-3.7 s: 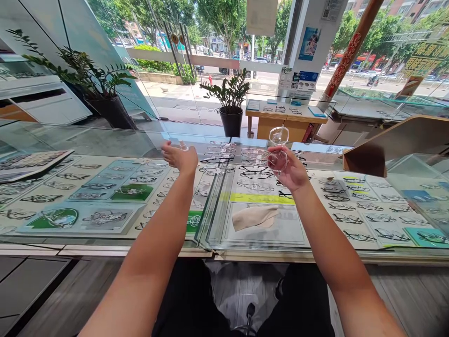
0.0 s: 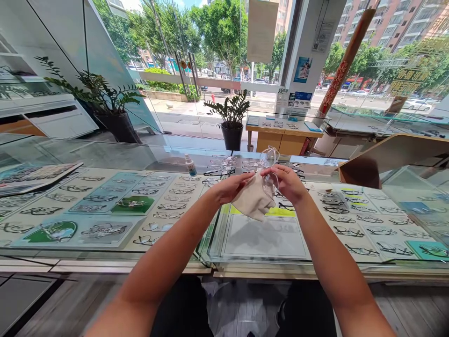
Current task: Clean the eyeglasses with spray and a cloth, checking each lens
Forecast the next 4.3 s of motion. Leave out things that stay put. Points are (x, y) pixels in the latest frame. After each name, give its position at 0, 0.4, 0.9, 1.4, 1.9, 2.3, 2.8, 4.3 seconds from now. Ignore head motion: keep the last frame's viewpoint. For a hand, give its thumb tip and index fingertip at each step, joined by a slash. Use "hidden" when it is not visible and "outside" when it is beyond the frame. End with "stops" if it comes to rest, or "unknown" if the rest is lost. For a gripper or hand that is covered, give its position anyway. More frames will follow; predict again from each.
clear-framed eyeglasses: (269, 168) (286, 160) (272, 165) (269, 166) (268, 164) (267, 165) (265, 162) (263, 164)
beige cleaning cloth: (254, 198) (259, 177) (258, 189) (261, 191) (261, 185) (262, 188) (257, 185) (257, 189)
left hand: (258, 176)/(259, 184) (250, 170)/(248, 174) (263, 179)/(250, 183) (265, 178)/(253, 175) (264, 179)/(266, 177) (268, 185)/(268, 184) (263, 176)/(262, 178) (264, 174)/(262, 178)
right hand: (272, 169)/(267, 172) (290, 156)/(284, 160) (273, 164)/(266, 167) (269, 165)/(263, 169) (269, 166)/(264, 170) (268, 167)/(264, 171) (263, 171)/(256, 171) (264, 171)/(256, 170)

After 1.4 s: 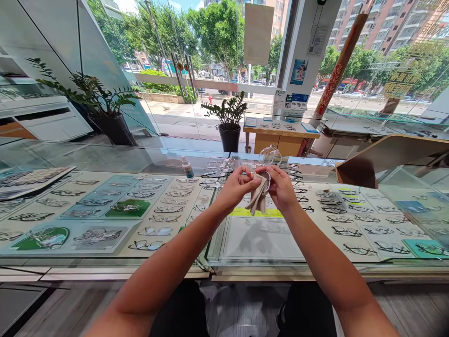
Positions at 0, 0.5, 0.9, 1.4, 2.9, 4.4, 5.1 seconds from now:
clear-framed eyeglasses: (267, 168) (265, 166) (264, 167) (262, 164) (261, 166) (255, 180) (255, 182)
beige cleaning cloth: (258, 193) (258, 187) (259, 190) (254, 187) (254, 191) (245, 179) (248, 182)
left hand: (262, 180)/(251, 177) (262, 181)/(264, 179) (265, 187)/(265, 186) (260, 178)/(259, 180) (261, 176)/(260, 180) (245, 165)/(248, 179) (247, 175)/(252, 176)
right hand: (267, 167)/(260, 171) (266, 168)/(261, 172) (265, 169)/(262, 173) (260, 173)/(253, 173) (261, 173)/(254, 172) (255, 181)/(252, 186) (255, 180)/(255, 188)

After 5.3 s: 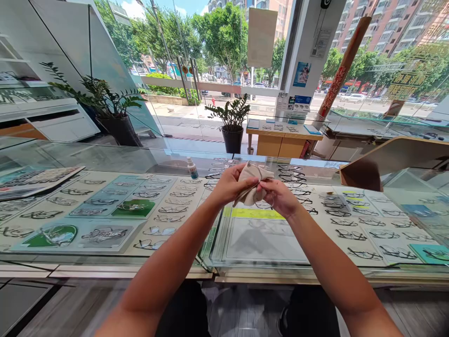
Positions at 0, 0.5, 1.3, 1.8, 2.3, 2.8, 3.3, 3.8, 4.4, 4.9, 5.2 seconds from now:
clear-framed eyeglasses: (261, 183) (263, 178) (263, 180) (275, 170) (274, 168) (269, 166) (268, 166) (268, 166) (272, 165) (263, 182) (261, 183)
beige cleaning cloth: (252, 183) (253, 176) (255, 198) (259, 188) (263, 190) (263, 197) (260, 193) (260, 197) (259, 187) (252, 181) (252, 183)
left hand: (258, 180)/(258, 175) (242, 157)/(251, 165) (256, 181)/(257, 184) (261, 178)/(251, 179) (268, 181)/(264, 184) (271, 189)/(270, 193) (269, 179)/(270, 181) (272, 192)/(270, 185) (257, 170)/(263, 176) (252, 168)/(260, 171) (261, 181)/(261, 171)
right hand: (260, 183)/(258, 190) (268, 175)/(265, 179) (269, 175)/(267, 181) (277, 168)/(274, 170) (273, 170)/(270, 172) (269, 173)/(267, 177) (268, 173)/(265, 176) (271, 172)/(267, 175) (276, 169)/(273, 175) (261, 181)/(260, 185) (261, 184)/(259, 185)

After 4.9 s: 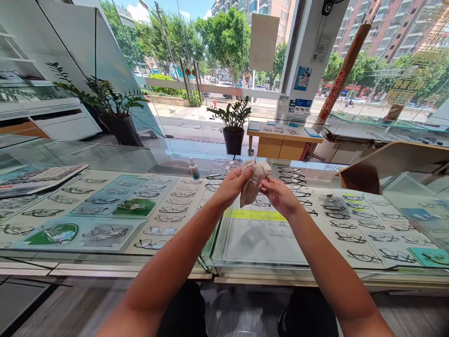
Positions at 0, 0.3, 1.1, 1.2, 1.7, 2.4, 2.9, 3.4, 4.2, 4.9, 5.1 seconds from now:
clear-framed eyeglasses: (263, 183) (261, 183) (260, 184) (258, 186) (260, 185) (273, 170) (291, 166) (285, 167) (263, 177) (266, 95) (250, 74)
beige cleaning cloth: (253, 182) (254, 183) (250, 188) (249, 191) (251, 188) (263, 179) (259, 203) (256, 231) stops
left hand: (253, 169)/(260, 172) (262, 182)/(261, 172) (262, 178)/(258, 177) (259, 171)/(254, 180) (260, 179)/(258, 176) (259, 174)/(260, 170) (266, 190)/(267, 192) (269, 212)/(260, 213) (265, 187)/(262, 163) (255, 115)/(205, 65) (241, 98)/(167, 29)
right hand: (262, 182)/(260, 186) (262, 185)/(260, 186) (259, 186)/(257, 190) (257, 188)/(254, 192) (260, 185)/(257, 191) (275, 172)/(272, 176) (295, 165)/(293, 169) (289, 166)/(286, 173) (273, 179)/(272, 190) (286, 138)/(320, 97) (274, 123)/(333, 58)

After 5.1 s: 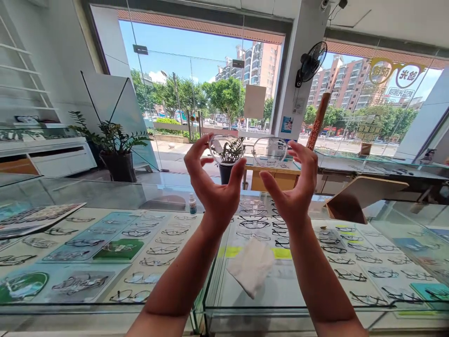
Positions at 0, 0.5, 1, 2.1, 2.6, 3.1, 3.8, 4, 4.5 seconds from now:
clear-framed eyeglasses: (248, 150) (253, 153) (257, 153) (264, 153) (262, 153) (256, 152) (259, 156) stops
left hand: (243, 160)/(209, 135) (247, 162)/(223, 141) (250, 162)/(233, 143) (255, 162)/(240, 148) (254, 163)/(239, 143) (250, 164)/(227, 143) (256, 169)/(231, 145) stops
right hand: (263, 173)/(290, 143) (267, 171)/(284, 151) (270, 168)/(283, 150) (277, 165)/(290, 150) (273, 169)/(287, 149) (277, 167)/(284, 146) (290, 158)/(286, 153) stops

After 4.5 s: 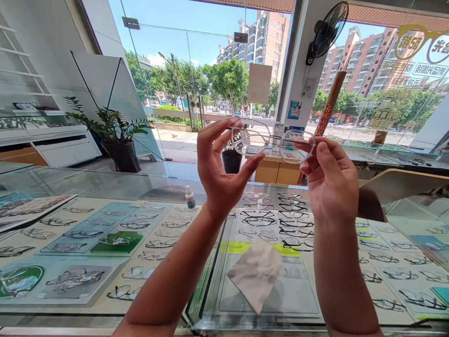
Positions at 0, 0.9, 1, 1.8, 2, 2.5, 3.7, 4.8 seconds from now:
clear-framed eyeglasses: (272, 141) (273, 141) (273, 140) (276, 154) (235, 173) (212, 219) hidden hidden
eyeglasses with dark temples: hidden hidden hidden hidden hidden hidden (225, 199) (265, 199)
left hand: (267, 161)/(233, 122) (261, 152)/(231, 121) (255, 148)/(236, 124) (243, 144)/(248, 153) (186, 149)/(201, 157) (195, 183)/(194, 200) (221, 199)/(220, 201) (267, 208)/(263, 203)
right hand: (319, 144)/(308, 141) (321, 145)/(308, 144) (320, 146)/(307, 142) (273, 170)/(273, 168) (245, 190)/(245, 192) (214, 229)/(217, 232) (275, 220)/(289, 233) (266, 209)/(267, 212)

